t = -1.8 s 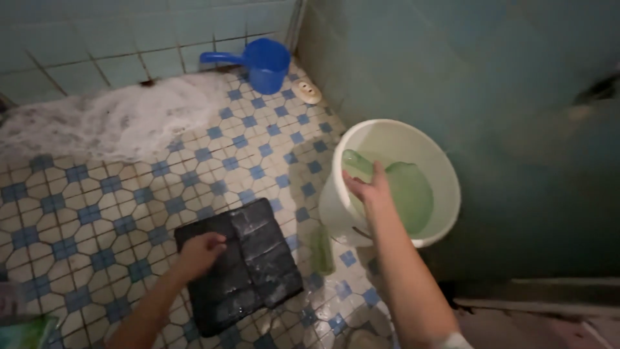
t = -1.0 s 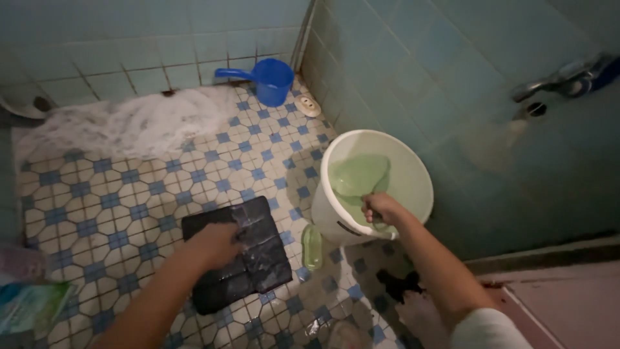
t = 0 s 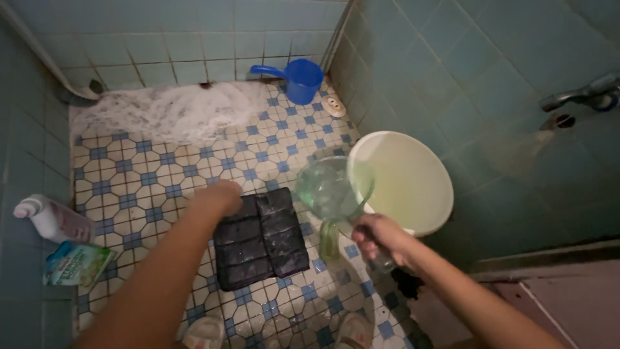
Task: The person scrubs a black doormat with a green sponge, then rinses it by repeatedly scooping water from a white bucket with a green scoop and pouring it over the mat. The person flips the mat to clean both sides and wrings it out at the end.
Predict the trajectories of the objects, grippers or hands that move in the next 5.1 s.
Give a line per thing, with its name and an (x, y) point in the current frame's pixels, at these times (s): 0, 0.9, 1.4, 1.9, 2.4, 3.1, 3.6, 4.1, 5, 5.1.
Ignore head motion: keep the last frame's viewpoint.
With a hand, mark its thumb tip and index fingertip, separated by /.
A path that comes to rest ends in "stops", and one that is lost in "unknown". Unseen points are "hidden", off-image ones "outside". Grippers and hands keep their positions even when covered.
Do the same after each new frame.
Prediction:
black and red patterned doormat: (259, 238) (259, 238) (259, 238) (259, 238) (259, 238) (259, 238) (259, 238) (259, 238) (240, 229) (233, 226)
translucent green water scoop: (335, 188) (320, 245) (320, 241) (317, 212) (320, 197) (320, 197) (386, 160) (387, 189) stops
left hand: (232, 202)/(231, 197) (232, 201)/(234, 197) (230, 202)/(231, 195) (225, 212)/(225, 206) (234, 217)/(244, 208) (242, 228)/(246, 211) (250, 235)/(250, 231) (251, 247)/(252, 243) (251, 228)/(250, 233) (240, 219)/(243, 227)
right hand: (357, 220)/(364, 235) (337, 250)/(340, 253) (333, 250)/(336, 253) (327, 239)/(325, 239) (335, 234)/(338, 230) (340, 240)/(344, 232) (383, 207)/(377, 211) (396, 183)/(383, 188) (270, 240)/(282, 226) (257, 242)/(269, 222)

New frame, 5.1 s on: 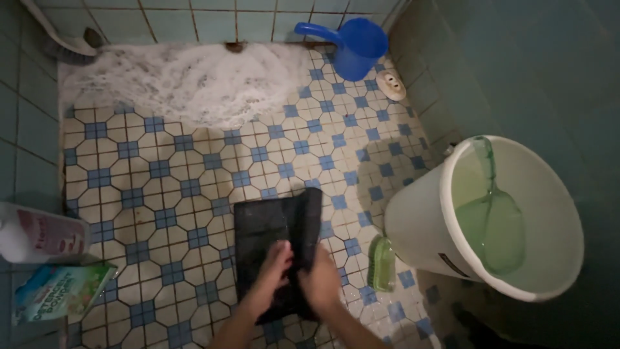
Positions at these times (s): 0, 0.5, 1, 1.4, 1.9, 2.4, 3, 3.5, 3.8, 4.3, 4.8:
black and red patterned doormat: (277, 252) (264, 255) (276, 263) (274, 261) (278, 250) (278, 250) (277, 249) (273, 245) (273, 241) (274, 235) (272, 232)
left hand: (285, 243)/(283, 245) (259, 257)/(231, 246) (273, 252)/(279, 234) (268, 290)/(274, 261) (265, 275)/(266, 251) (270, 269)/(262, 245) (279, 243)/(266, 248) (274, 236)/(261, 248) (265, 267)/(269, 227) (272, 260)/(270, 226) (273, 259)/(269, 223)
right hand: (303, 271)/(318, 245) (277, 275)/(296, 250) (279, 310)/(284, 297) (308, 290)/(299, 254) (304, 264)/(300, 250) (307, 254)/(300, 243) (278, 271)/(298, 247) (277, 252)/(293, 237) (275, 247)/(294, 237) (270, 253)/(279, 220) (269, 247)/(279, 219)

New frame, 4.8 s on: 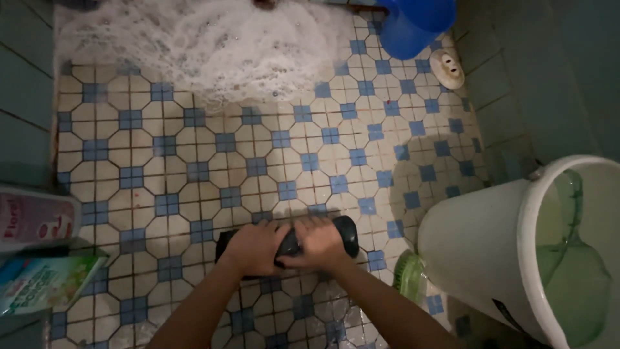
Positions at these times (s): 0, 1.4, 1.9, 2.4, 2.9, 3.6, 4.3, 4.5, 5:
black and red patterned doormat: (288, 244) (281, 224) (283, 220) (296, 251) (323, 249) (320, 237) (281, 239) stops
translucent green water scoop: (574, 288) (574, 288) (574, 288) (574, 288) (574, 288) (574, 288) (574, 288) (574, 288) (527, 270)
left hand: (284, 273)/(285, 229) (273, 247)/(267, 211) (275, 249)/(264, 204) (326, 302)/(311, 234) (340, 248)/(325, 257) (257, 222)/(258, 208) (246, 206)/(237, 211) (267, 249)/(259, 241) (286, 232)/(281, 223)
right hand: (282, 258)/(296, 227) (282, 212)/(297, 200) (329, 220)/(357, 203) (361, 234)/(369, 225) (328, 310)/(341, 294) (457, 239)/(465, 234) (524, 242)/(501, 232) (540, 236)/(504, 218) (500, 227)/(492, 221)

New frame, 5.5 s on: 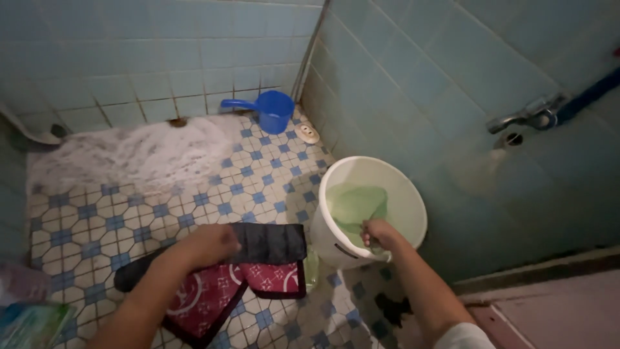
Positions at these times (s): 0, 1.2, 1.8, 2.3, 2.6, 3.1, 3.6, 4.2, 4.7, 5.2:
black and red patterned doormat: (223, 269) (223, 269) (223, 269) (223, 269) (223, 269) (223, 269) (219, 277) (229, 266) (227, 260) (225, 253)
translucent green water scoop: (359, 207) (302, 208) (275, 209) (261, 216) (258, 217) (273, 218) (289, 220) (272, 208) (346, 164) (366, 201)
left hand: (237, 248)/(231, 244) (215, 232)/(218, 232) (212, 234)/(210, 240) (189, 246)/(186, 245) (194, 246)/(186, 254) (205, 280)/(208, 274) (234, 259)/(241, 244) (221, 215)/(216, 207) (198, 263)/(214, 238) (197, 239)/(198, 224)
right hand: (364, 224)/(364, 233) (316, 246)/(321, 248) (290, 250)/(297, 252) (276, 254)/(283, 257) (276, 253)/(284, 251) (293, 255)/(295, 254) (308, 258)/(311, 250) (296, 255)/(298, 241) (344, 209)/(346, 215) (369, 230)/(374, 229)

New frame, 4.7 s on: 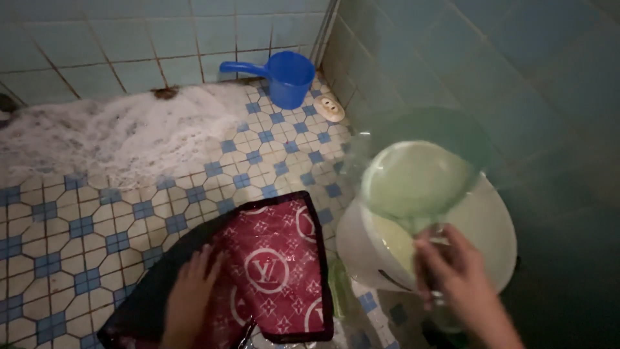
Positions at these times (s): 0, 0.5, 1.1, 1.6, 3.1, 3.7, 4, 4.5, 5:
black and red patterned doormat: (237, 279) (234, 274) (235, 273) (235, 273) (255, 277) stops
translucent green water scoop: (421, 167) (424, 210) (420, 190) (412, 193) (321, 196) (305, 205) (437, 169) (394, 205) (419, 177)
left hand: (200, 284)/(220, 251) (197, 252)/(199, 233) (271, 255)/(268, 256) (326, 210)/(323, 223) (257, 265)/(239, 244) (272, 265)/(263, 222) (255, 264)/(257, 236) (247, 277)/(244, 264) (257, 238)/(254, 235)
right hand: (416, 237)/(415, 243) (430, 251)/(434, 248) (401, 258)/(407, 265) (374, 252)/(380, 255) (340, 273)/(356, 266) (329, 277)/(340, 259) (440, 228)/(438, 236) (407, 236)/(405, 248) (419, 239)/(419, 246)

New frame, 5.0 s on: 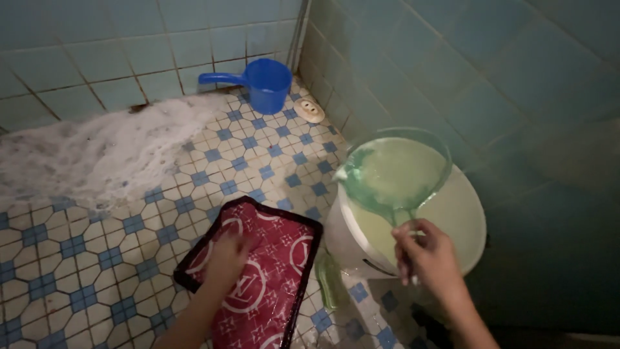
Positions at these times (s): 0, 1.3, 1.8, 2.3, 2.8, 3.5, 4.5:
black and red patterned doormat: (252, 272) (252, 272) (252, 272) (252, 272) (252, 272) (249, 255) (248, 281)
translucent green water scoop: (395, 172) (237, 224) (204, 197) (252, 177) (394, 178) (384, 222) (384, 222)
left hand: (248, 243)/(245, 241) (211, 250)/(186, 214) (198, 240)/(150, 192) (234, 201)/(221, 189) (234, 266)/(209, 238) (245, 252)/(241, 243) (256, 283)/(238, 254)
right hand: (396, 229)/(397, 236) (269, 245)/(259, 239) (241, 221)/(239, 227) (266, 221)/(262, 215) (367, 204)/(360, 201) (274, 308)/(296, 245) (253, 290)/(260, 239)

